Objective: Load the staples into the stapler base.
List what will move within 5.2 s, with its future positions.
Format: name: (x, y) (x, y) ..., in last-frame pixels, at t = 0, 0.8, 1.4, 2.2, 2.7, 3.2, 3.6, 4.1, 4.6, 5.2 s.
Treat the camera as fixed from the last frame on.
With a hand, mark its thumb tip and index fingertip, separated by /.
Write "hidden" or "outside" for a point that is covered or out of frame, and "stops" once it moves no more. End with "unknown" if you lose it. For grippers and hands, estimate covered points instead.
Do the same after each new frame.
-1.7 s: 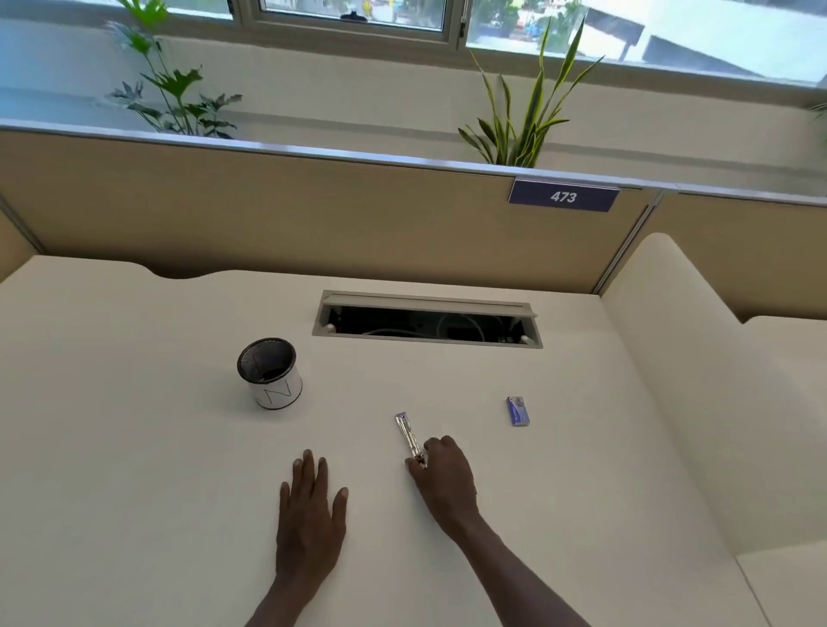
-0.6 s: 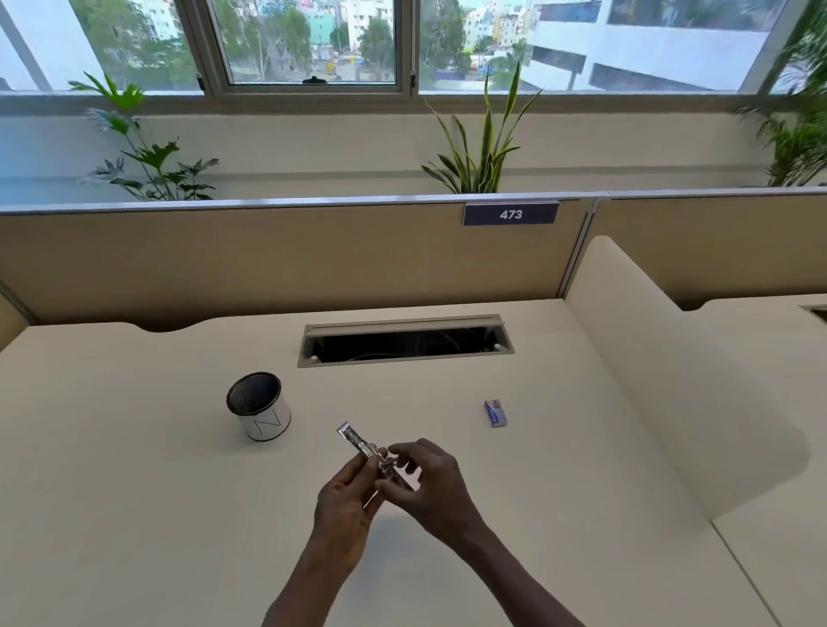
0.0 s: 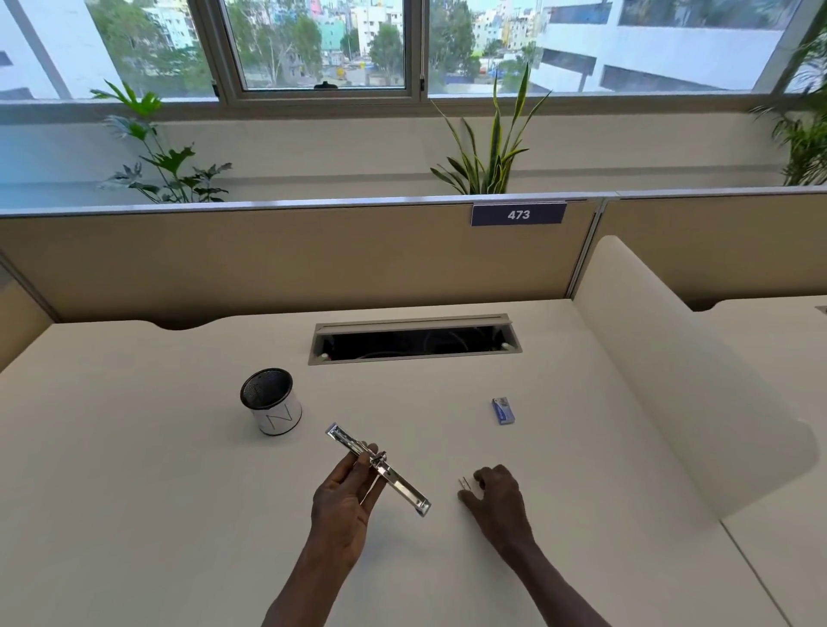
metal stapler with blue trim: (380, 468) (399, 478) (395, 469) (403, 476) (406, 478) (410, 487) (418, 491) (418, 490) (408, 487) (409, 496)
small strip of staples: (465, 485) (428, 463) (400, 457) hidden hidden hidden hidden hidden hidden hidden
left hand: (367, 461)/(372, 449) (389, 472)/(395, 461) (385, 466)/(395, 453) (395, 468)/(404, 451) (396, 470)/(406, 453) (397, 474)/(411, 463) (404, 477)/(420, 467) (405, 476)/(420, 466) (395, 472)/(412, 463) (396, 481)/(411, 473)
right hand: (463, 494)/(474, 488) (428, 473)/(431, 469) (402, 462)/(398, 457) (402, 454)/(397, 452) (401, 459)/(397, 459) (410, 463)/(394, 465) (416, 468)/(408, 446) (406, 443)/(407, 445) (405, 447)/(400, 451) (407, 454)/(397, 458)

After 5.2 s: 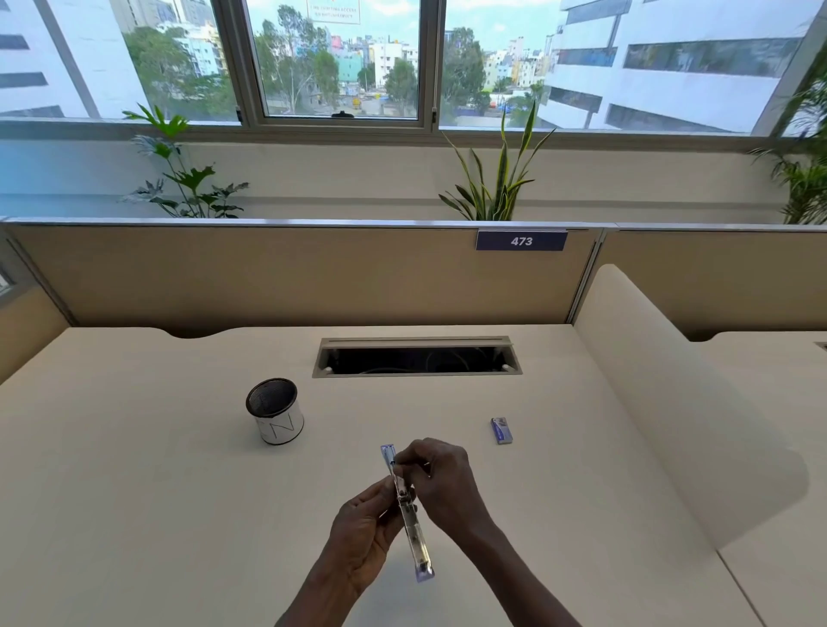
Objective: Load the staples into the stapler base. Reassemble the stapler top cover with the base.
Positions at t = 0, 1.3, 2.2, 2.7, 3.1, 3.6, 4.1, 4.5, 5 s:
metal stapler with blue trim: (407, 507) (390, 485) (413, 473) (420, 471) (424, 474) (410, 470) (419, 461) (420, 460) (403, 461)
left hand: (396, 491)/(411, 484) (374, 475)/(386, 468) (408, 495)/(422, 483) (419, 495)/(425, 481) (421, 498)/(430, 485) (413, 493)/(412, 476) (372, 476)/(362, 457) (320, 481)/(298, 467) (319, 487)/(299, 474)
right hand: (407, 464)/(397, 468) (400, 513)/(408, 487) (421, 420)/(392, 460) (433, 426)/(404, 440) (433, 429)/(408, 441) (396, 456)/(402, 471) (412, 466)/(426, 481) (415, 464)/(426, 477) (400, 456)/(408, 470)

